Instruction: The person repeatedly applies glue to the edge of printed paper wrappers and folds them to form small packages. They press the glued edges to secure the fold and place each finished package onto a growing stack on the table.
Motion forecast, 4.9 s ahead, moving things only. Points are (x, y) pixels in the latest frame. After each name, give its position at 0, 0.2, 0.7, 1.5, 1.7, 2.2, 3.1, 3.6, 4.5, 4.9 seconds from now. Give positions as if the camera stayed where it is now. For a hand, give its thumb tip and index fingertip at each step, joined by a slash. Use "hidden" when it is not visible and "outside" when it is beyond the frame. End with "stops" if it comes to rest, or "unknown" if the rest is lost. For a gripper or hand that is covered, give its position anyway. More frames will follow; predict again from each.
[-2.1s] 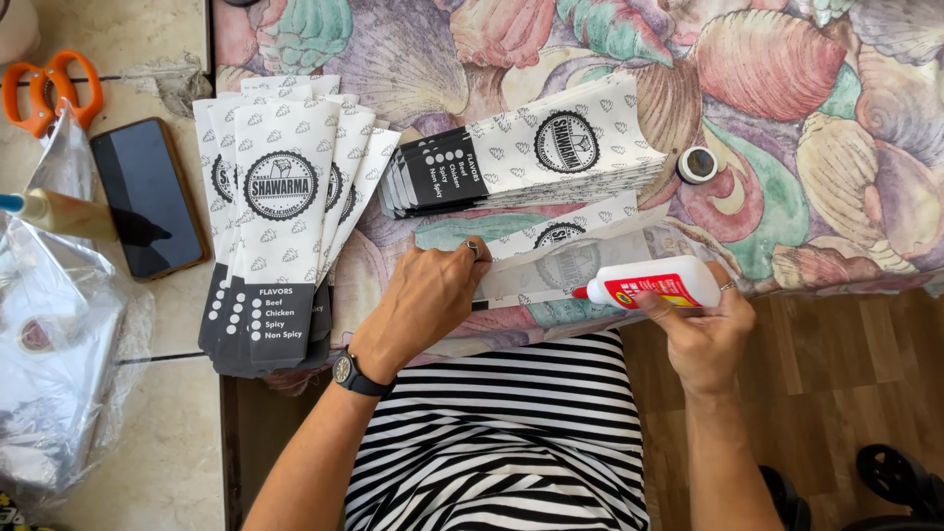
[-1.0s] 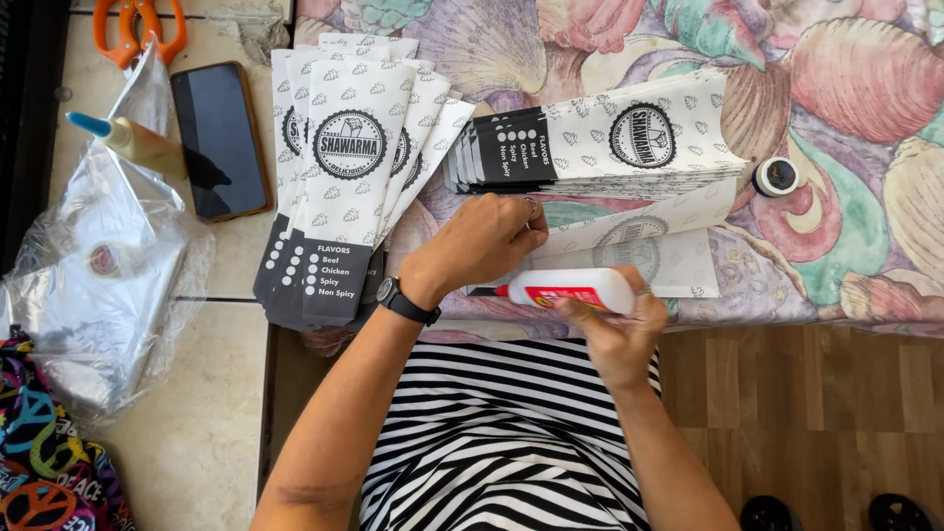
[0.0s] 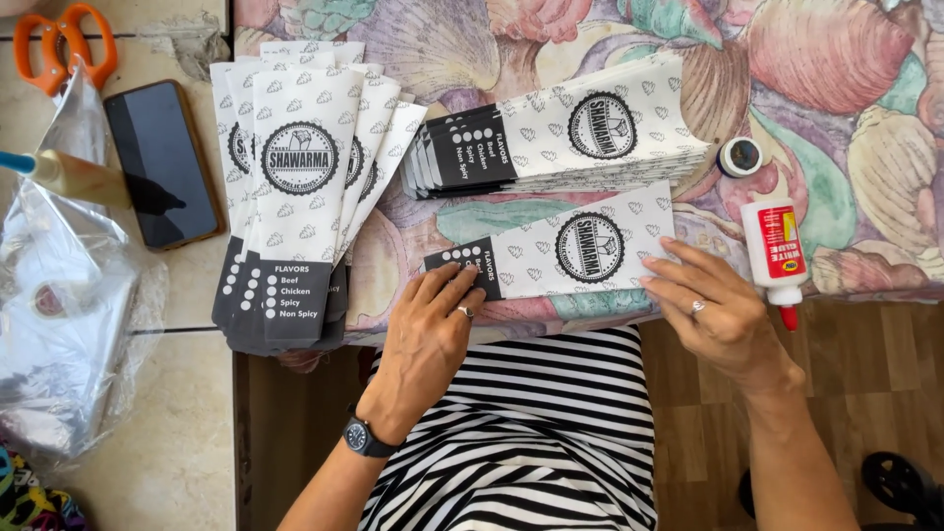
white glue bottle with red cap: (774, 248) (774, 248) (774, 248) (774, 248) (774, 248) (774, 248) (774, 248) (793, 255) (748, 280) (765, 282)
printed shawarma paper wrapper: (553, 251) (551, 248) (550, 246) (536, 255) (530, 256) (538, 260) (295, 209) (287, 209) stops
printed shawarma paper wrapper: (565, 133) (565, 133) (565, 133) (565, 133) (565, 133) (565, 133) (576, 194) (560, 247) stops
left hand: (465, 300)/(479, 289) (463, 300)/(475, 291) (474, 304)/(490, 287) (522, 278)/(516, 230) (479, 290)/(451, 239) (495, 301)/(450, 242) (259, 225)/(223, 202) (522, 293)/(520, 261) (505, 255)/(498, 261) (496, 248)/(485, 259)
right hand: (656, 284)/(647, 276) (646, 282)/(636, 277) (644, 277)/(635, 274) (559, 291)/(557, 214) (574, 298)/(583, 202) (528, 380)/(555, 277) (599, 223)/(592, 211) (767, 258)/(840, 222) (734, 284)/(784, 275) (756, 283)/(804, 271)

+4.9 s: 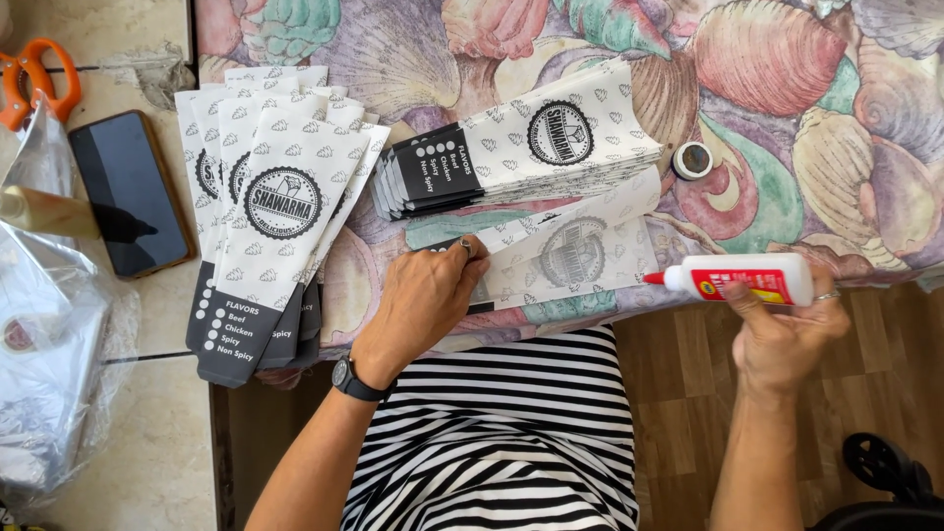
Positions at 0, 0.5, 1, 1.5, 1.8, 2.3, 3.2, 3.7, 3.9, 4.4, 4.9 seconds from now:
white glue bottle with red cap: (736, 279) (537, 300) (737, 239) (737, 235) (737, 235) (737, 235) (737, 235) (737, 235) (737, 235) (730, 239) (730, 285)
printed shawarma paper wrapper: (538, 258) (541, 246) (529, 257) (533, 256) (534, 252) (538, 254) (533, 251) (521, 300) (348, 201) (257, 214) (257, 214)
left hand: (477, 258)/(467, 269) (484, 254)/(477, 257) (498, 305)/(495, 286) (504, 314)/(524, 278) (517, 332)/(531, 275) (513, 336)/(548, 288) (510, 301)/(454, 242) (470, 332)/(506, 301) (295, 248)/(257, 214) (409, 240)/(429, 245) (490, 274)/(485, 273)
right hand: (730, 278)/(775, 265) (535, 308)/(568, 289) (748, 235)/(806, 219) (551, 330)/(538, 271) (584, 310)/(599, 227) (595, 263)/(590, 200) (571, 277)/(629, 184) (677, 256)/(650, 199) (598, 295)/(582, 254) (720, 249)/(747, 226) (725, 293)/(787, 266)

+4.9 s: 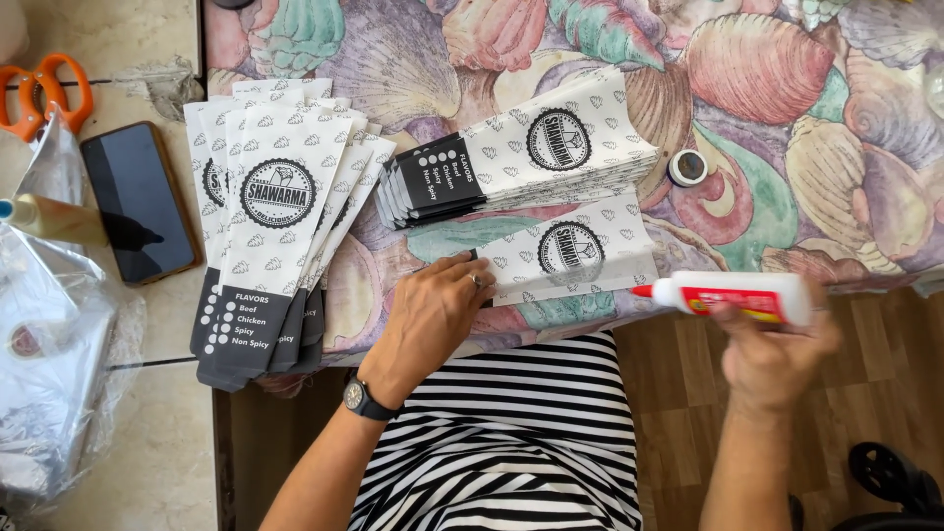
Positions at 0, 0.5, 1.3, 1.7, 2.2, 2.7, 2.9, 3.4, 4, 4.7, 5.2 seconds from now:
white glue bottle with red cap: (729, 296) (744, 281) (528, 296) (716, 252) (738, 252) (738, 252) (738, 252) (738, 252) (738, 252) (733, 248) (709, 278)
printed shawarma paper wrapper: (534, 260) (538, 261) (546, 249) (537, 257) (536, 261) (534, 261) (535, 264) (532, 274) (398, 237) (276, 225) (276, 225)
printed shawarma paper wrapper: (524, 150) (524, 150) (524, 150) (524, 150) (524, 150) (524, 150) (524, 150) (524, 150) (526, 138) (514, 257) (525, 260)
left hand: (493, 286)/(488, 286) (481, 266)/(465, 281) (490, 253)/(484, 258) (484, 283)/(478, 282) (506, 296)/(499, 278) (497, 298)/(500, 284) (518, 294)/(531, 267) (492, 324)/(421, 269) (330, 273)/(320, 278) (485, 305)/(483, 276) (475, 266)/(462, 280)
right hand: (724, 304)/(784, 277) (739, 278)/(785, 265) (516, 308)/(551, 288) (720, 238)/(785, 232) (579, 284)/(594, 255) (632, 297)/(667, 246) (578, 262)/(577, 219) (549, 301)/(562, 224) (556, 193)/(549, 145) (714, 242)/(782, 214) (727, 286)/(767, 266)

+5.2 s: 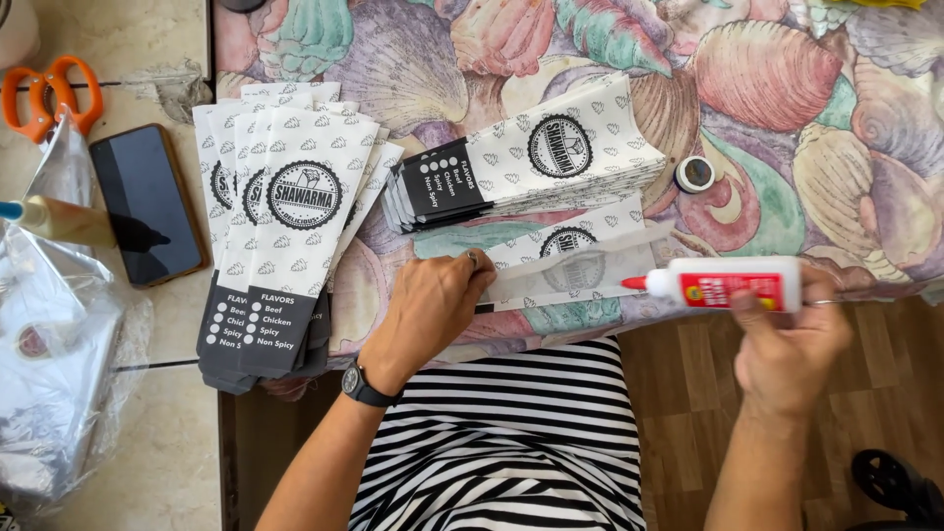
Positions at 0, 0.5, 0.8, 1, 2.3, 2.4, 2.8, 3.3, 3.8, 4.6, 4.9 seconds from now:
white glue bottle with red cap: (723, 285) (731, 287) (722, 289) (658, 292) (742, 256) (742, 256) (742, 256) (742, 256) (742, 256) (781, 282) (683, 303)
printed shawarma paper wrapper: (538, 265) (540, 266) (539, 267) (548, 266) (534, 264) (538, 262) (531, 263) (523, 294) (303, 209) (297, 235) (297, 235)
printed shawarma paper wrapper: (525, 158) (525, 158) (525, 158) (525, 158) (525, 158) (525, 158) (525, 158) (526, 145) (537, 233) (533, 262) (535, 269)
left hand: (487, 271)/(474, 284) (482, 267)/(469, 283) (484, 268)/(470, 279) (486, 262)/(469, 275) (504, 299)/(495, 283) (505, 298)/(496, 282) (491, 298)/(503, 286) (495, 338)/(511, 318) (248, 242)/(203, 215) (492, 301)/(488, 282) (485, 275)/(470, 293)
right hand: (740, 292)/(780, 272) (738, 282)/(776, 276) (728, 286)/(763, 279) (665, 292)/(696, 283) (562, 292)/(572, 254) (506, 348)/(512, 277) (603, 324)/(639, 259) (611, 197)/(614, 168) (583, 260)/(574, 251) (777, 288)/(801, 269) (672, 309)/(691, 299)

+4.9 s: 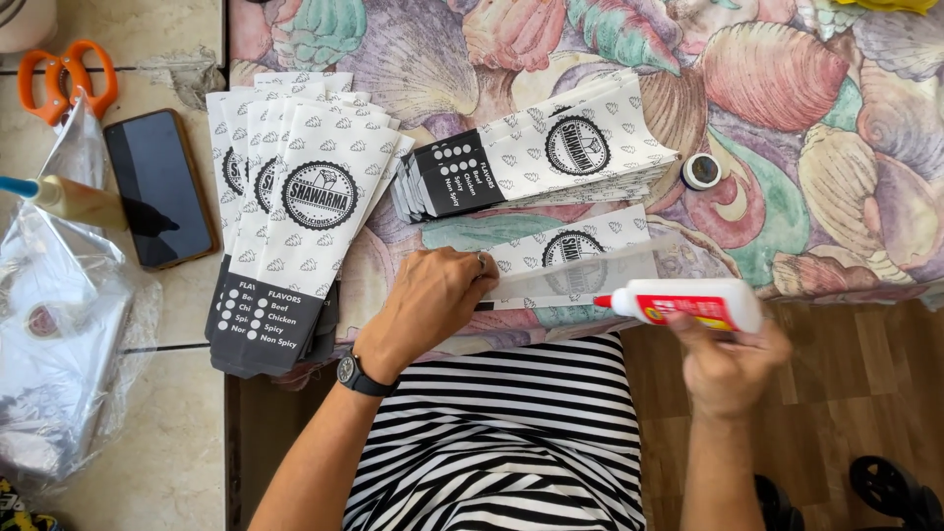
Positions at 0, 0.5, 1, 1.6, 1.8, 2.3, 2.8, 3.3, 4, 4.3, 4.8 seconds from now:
white glue bottle with red cap: (686, 304) (742, 301) (622, 304) (616, 291) (771, 255) (750, 252) stops
left hand: (490, 273)/(475, 290) (480, 261)/(467, 269) (486, 266)/(474, 265) (493, 293)/(484, 279) (496, 311)/(494, 298) (498, 309)/(503, 309) (502, 305)/(511, 301) (469, 341)/(469, 314) (532, 304)/(506, 236) (536, 307)/(510, 239) (550, 317)/(520, 245)
right hand: (674, 311)/(694, 302) (739, 300)/(762, 298) (611, 317)/(641, 296) (616, 279)/(672, 274) (785, 248)/(829, 240) (622, 305)/(618, 305) (623, 292)/(625, 288) (554, 303)/(553, 238) (543, 336)/(580, 242) (603, 331)/(650, 249) (610, 265)/(647, 202)

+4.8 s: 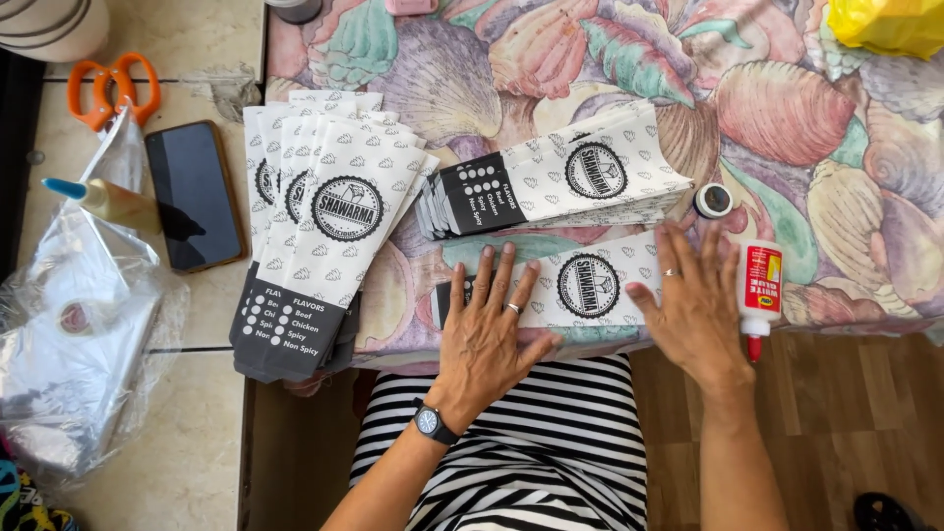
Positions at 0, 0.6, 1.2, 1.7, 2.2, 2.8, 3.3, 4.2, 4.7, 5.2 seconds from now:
white glue bottle with red cap: (760, 288) (760, 288) (748, 267) (693, 286) (745, 287) (594, 295) (638, 269) (741, 258) stops
printed shawarma paper wrapper: (553, 289) (361, 205) (312, 211) stops
printed shawarma paper wrapper: (561, 178) (566, 183) (549, 259) (552, 264) (547, 264) (558, 257) (551, 256) (554, 267) stops
left hand: (562, 335)/(535, 263) (326, 218)/(295, 200) (507, 302)/(517, 276) (493, 265)/(491, 275) (490, 265)/(484, 272) (500, 261)/(487, 265) (511, 281)/(504, 277) (509, 309)/(515, 308) (523, 319)/(523, 302) (555, 280)/(546, 267)
right hand: (621, 286)/(659, 227) (609, 206)/(591, 198) (729, 274)/(762, 251) (682, 297)/(711, 283) (743, 290)/(775, 285) (580, 311)/(613, 289) (650, 271)/(694, 261) (633, 296)/(629, 299) (632, 286)/(627, 283) (581, 308)/(583, 230)

